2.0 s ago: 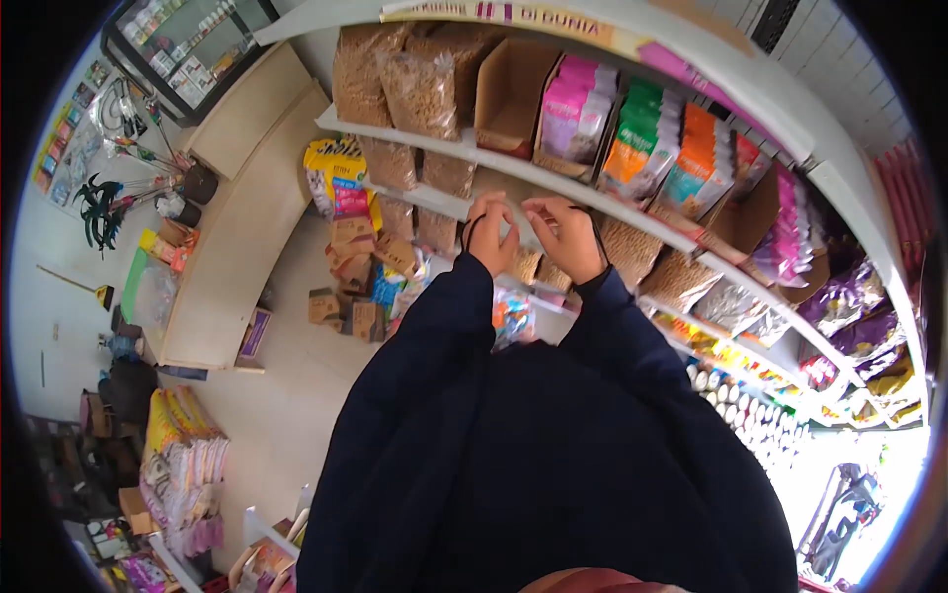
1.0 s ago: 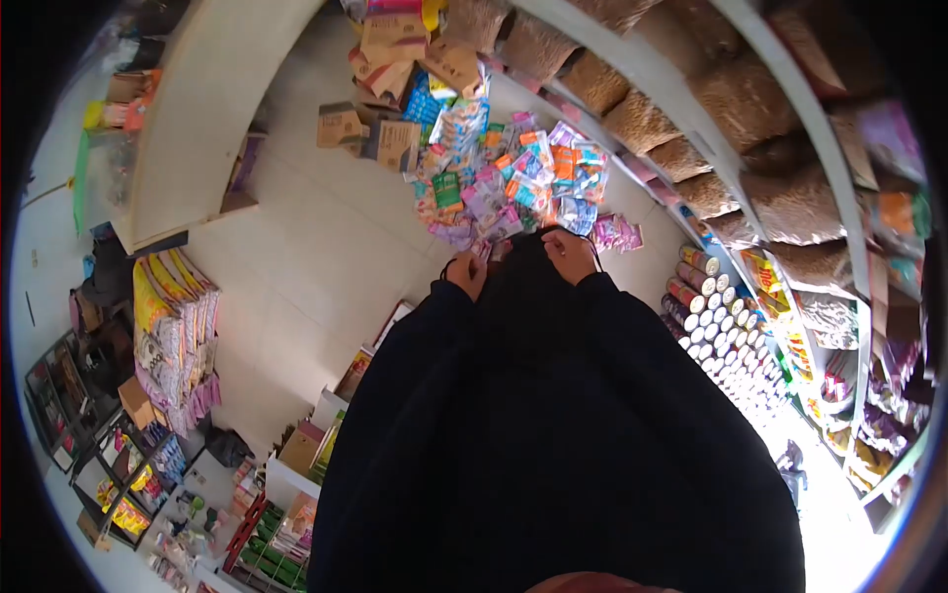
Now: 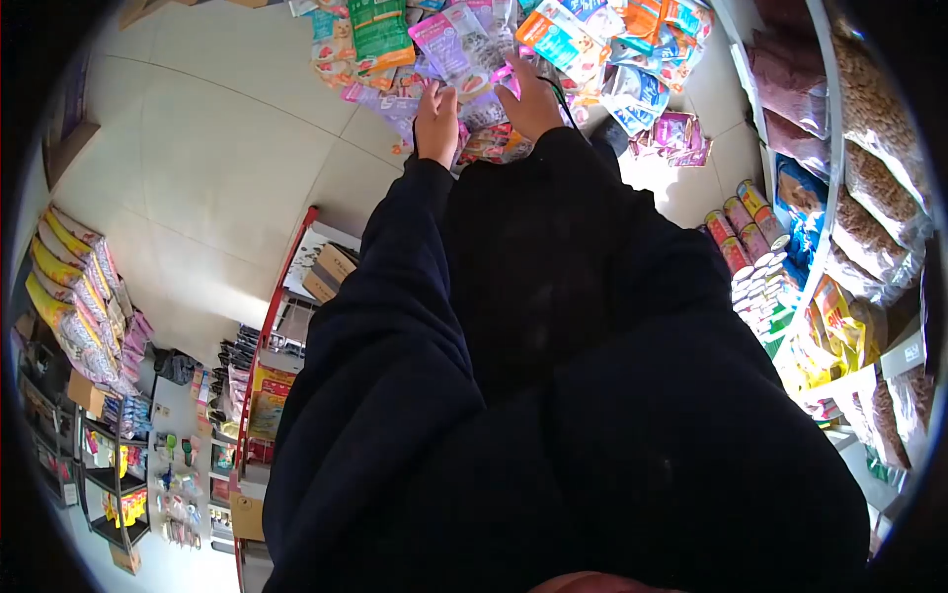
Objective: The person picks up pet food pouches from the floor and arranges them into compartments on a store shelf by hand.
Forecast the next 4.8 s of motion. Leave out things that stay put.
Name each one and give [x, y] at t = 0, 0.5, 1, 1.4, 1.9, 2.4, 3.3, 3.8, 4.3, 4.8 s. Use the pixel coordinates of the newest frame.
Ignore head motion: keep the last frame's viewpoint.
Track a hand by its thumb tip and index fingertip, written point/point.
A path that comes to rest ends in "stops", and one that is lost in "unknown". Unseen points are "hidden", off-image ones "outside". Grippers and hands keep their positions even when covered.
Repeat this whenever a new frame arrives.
pink and lilac cat food pouch: [456, 47] [478, 93] [850, 433] hidden hidden hidden hidden hidden hidden hidden
left hand: [453, 90]/[435, 81] [468, 120]/[469, 117] [749, 515]/[772, 441] unknown
right hand: [495, 89]/[508, 56] [509, 111]/[515, 103] [791, 435]/[806, 386] unknown

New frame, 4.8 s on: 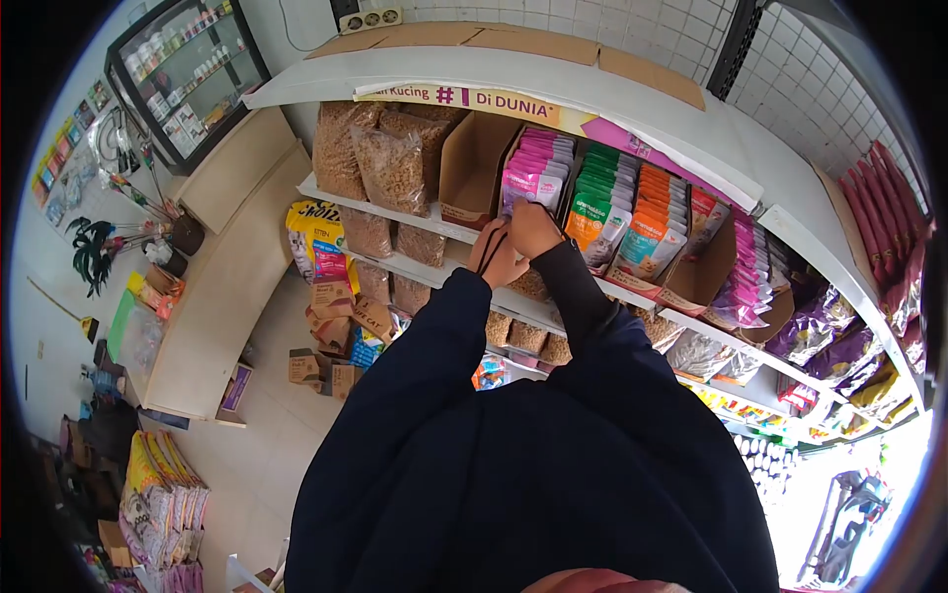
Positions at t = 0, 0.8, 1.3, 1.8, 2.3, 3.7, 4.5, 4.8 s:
pink and lilac cat food pouch: hidden hidden hidden [427, 433] [427, 433] [429, 439] [344, 368] [360, 365]
left hand: [525, 257]/[522, 236] [508, 269]/[512, 233] [442, 326]/[437, 316] [384, 412]/[379, 413] [396, 451]/[391, 454] [422, 444]/[418, 446] [351, 382]/[355, 372] [354, 376]/[367, 369]
right hand: [513, 220]/[518, 210] [525, 245]/[525, 208] [484, 330]/[481, 318] [441, 387]/[436, 375] [437, 427]/[440, 424] [445, 440]/[452, 430] [369, 378]/[361, 370] [371, 367]/[368, 355]

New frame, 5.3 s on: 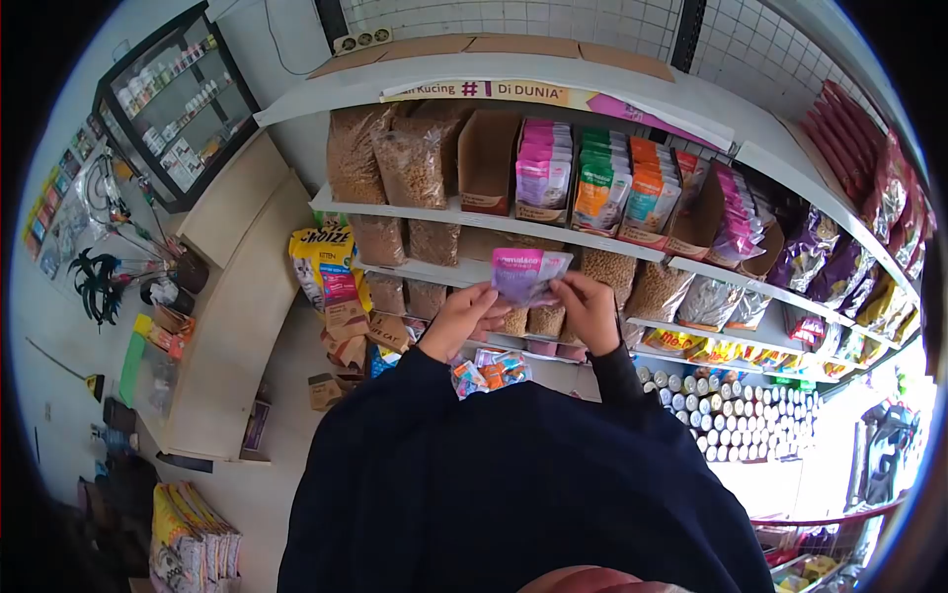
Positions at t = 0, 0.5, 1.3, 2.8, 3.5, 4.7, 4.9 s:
pink and lilac cat food pouch: [529, 276] [546, 188] [543, 176] [539, 172] [541, 186] stops
left hand: [494, 294]/[500, 291] [548, 239]/[543, 209] [539, 231]/[539, 197] [536, 233]/[536, 221] [535, 234]/[538, 214] [457, 349]/[455, 347] [436, 393]/[435, 393]
right hand: [555, 286]/[553, 280] [572, 187]/[571, 185] [561, 205]/[574, 176] [529, 205]/[536, 199] [550, 214]/[545, 197] [497, 338]/[493, 330] [478, 370]/[477, 365]

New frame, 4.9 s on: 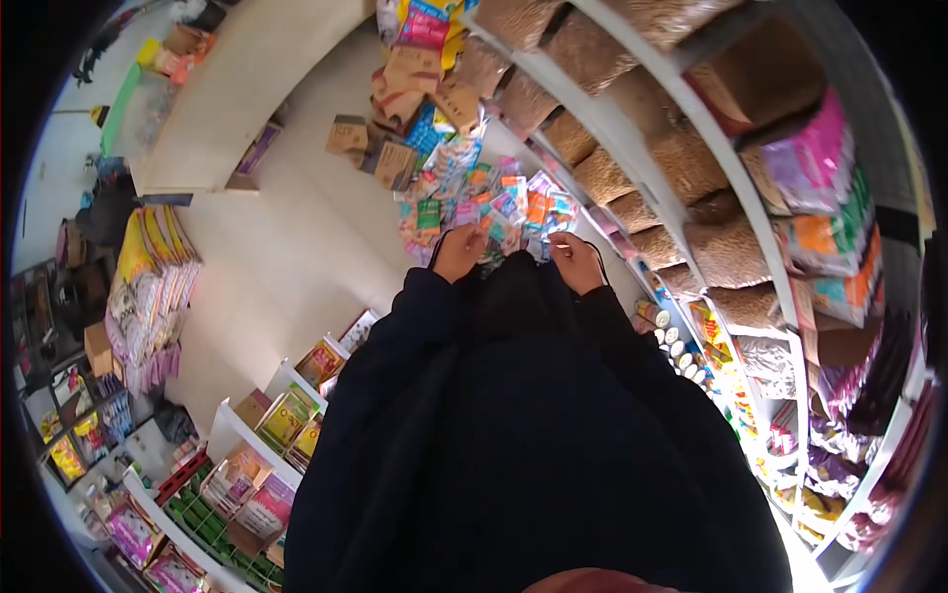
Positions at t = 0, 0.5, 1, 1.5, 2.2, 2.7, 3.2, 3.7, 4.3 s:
pink and lilac cat food pouch: hidden [460, 214] [460, 214] [463, 224] [475, 196] [587, 257] [804, 242] [818, 177] [810, 176]
left hand: [486, 241]/[484, 239] [443, 276]/[441, 275] [461, 251]/[458, 244] [460, 248]/[456, 245] [455, 230]/[453, 225] [520, 258]/[520, 247] [762, 215]/[760, 204] [783, 158]/[778, 154] [781, 159]/[775, 149]
right hand: [551, 247]/[553, 238] [487, 257]/[489, 254] [474, 238]/[479, 233] [480, 241]/[485, 239] [495, 234]/[501, 228] [584, 291]/[597, 287] [792, 284]/[794, 283] [819, 226]/[825, 223] [810, 227]/[814, 226]

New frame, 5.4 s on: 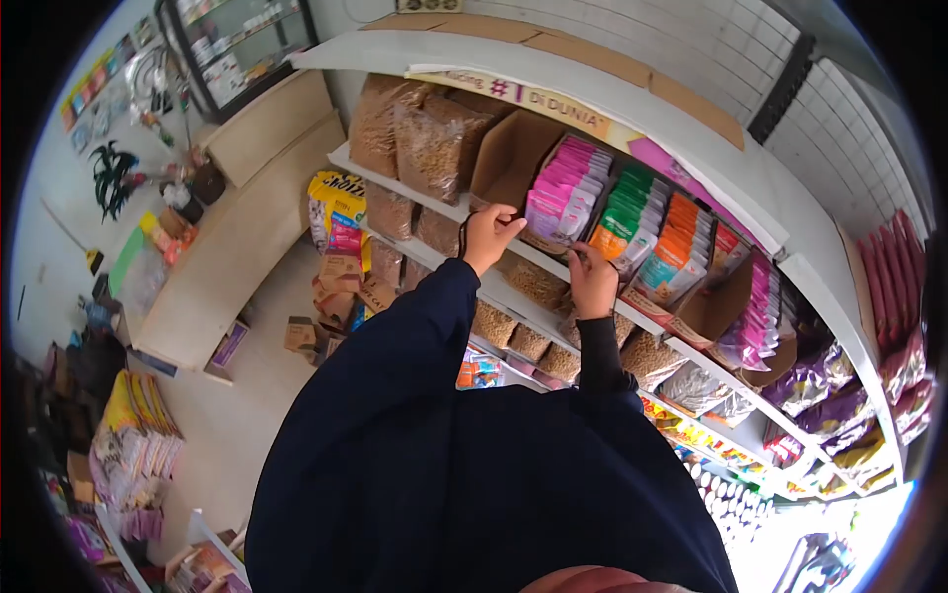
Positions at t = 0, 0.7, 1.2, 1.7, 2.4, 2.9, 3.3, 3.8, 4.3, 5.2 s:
pink and lilac cat food pouch: [395, 381] [395, 381] [395, 381] [395, 381] [395, 381] [401, 393] [404, 421] [378, 366] [328, 286] [555, 225]
left hand: [521, 221]/[512, 213] [386, 337]/[389, 333] [371, 416]/[373, 417] [387, 437]/[390, 441] [398, 412]/[398, 411] [405, 414]/[401, 413] [409, 455]/[412, 456] [383, 401]/[387, 403] [322, 320]/[329, 312] [521, 229]/[522, 226]
right hand: [573, 253]/[579, 250] [452, 352]/[457, 331] [430, 429]/[430, 415] [437, 422]/[439, 422] [418, 412]/[418, 405] [423, 412]/[426, 417] [427, 447]/[428, 449] [413, 398]/[418, 394] [362, 322]/[368, 303] [579, 249]/[586, 244]

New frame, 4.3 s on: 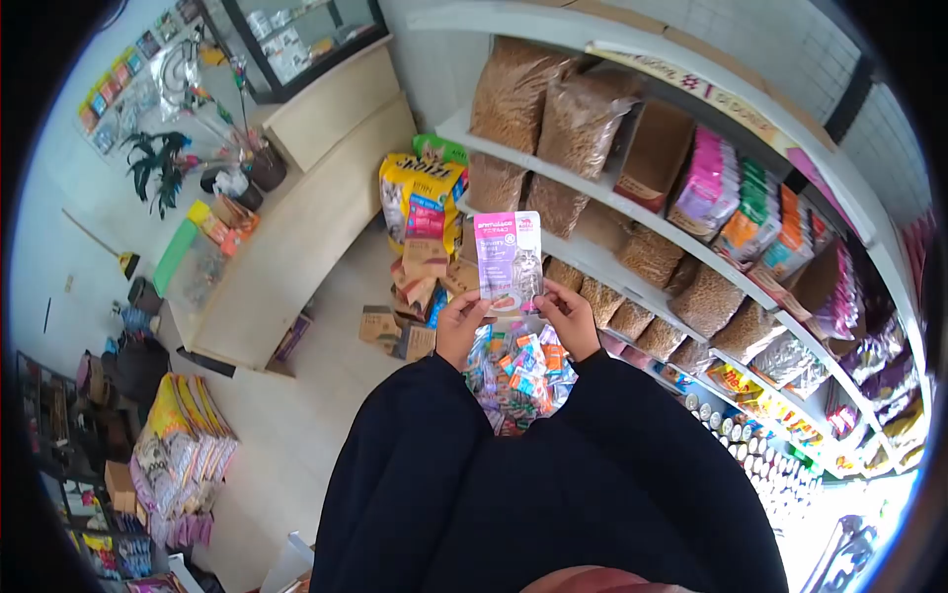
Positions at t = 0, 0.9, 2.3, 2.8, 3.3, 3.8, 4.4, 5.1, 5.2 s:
pink and lilac cat food pouch: [508, 262] [704, 209] [699, 206] [695, 201] [697, 203] [694, 201] [719, 204] [711, 194] [711, 193]
left hand: [483, 302]/[488, 294] [682, 211]/[680, 207] [676, 205]/[669, 201] [677, 202]/[673, 198] [673, 202]/[671, 198] [673, 199]/[669, 196] [717, 224]/[726, 190] [716, 220]/[736, 190] [716, 219]/[734, 188]
right hand: [536, 302]/[537, 282] [733, 232]/[737, 227] [724, 229]/[726, 229] [723, 226]/[725, 225] [721, 230]/[723, 230] [720, 226]/[721, 226] [739, 162]/[735, 162] [710, 146]/[708, 149] [719, 146]/[715, 149]

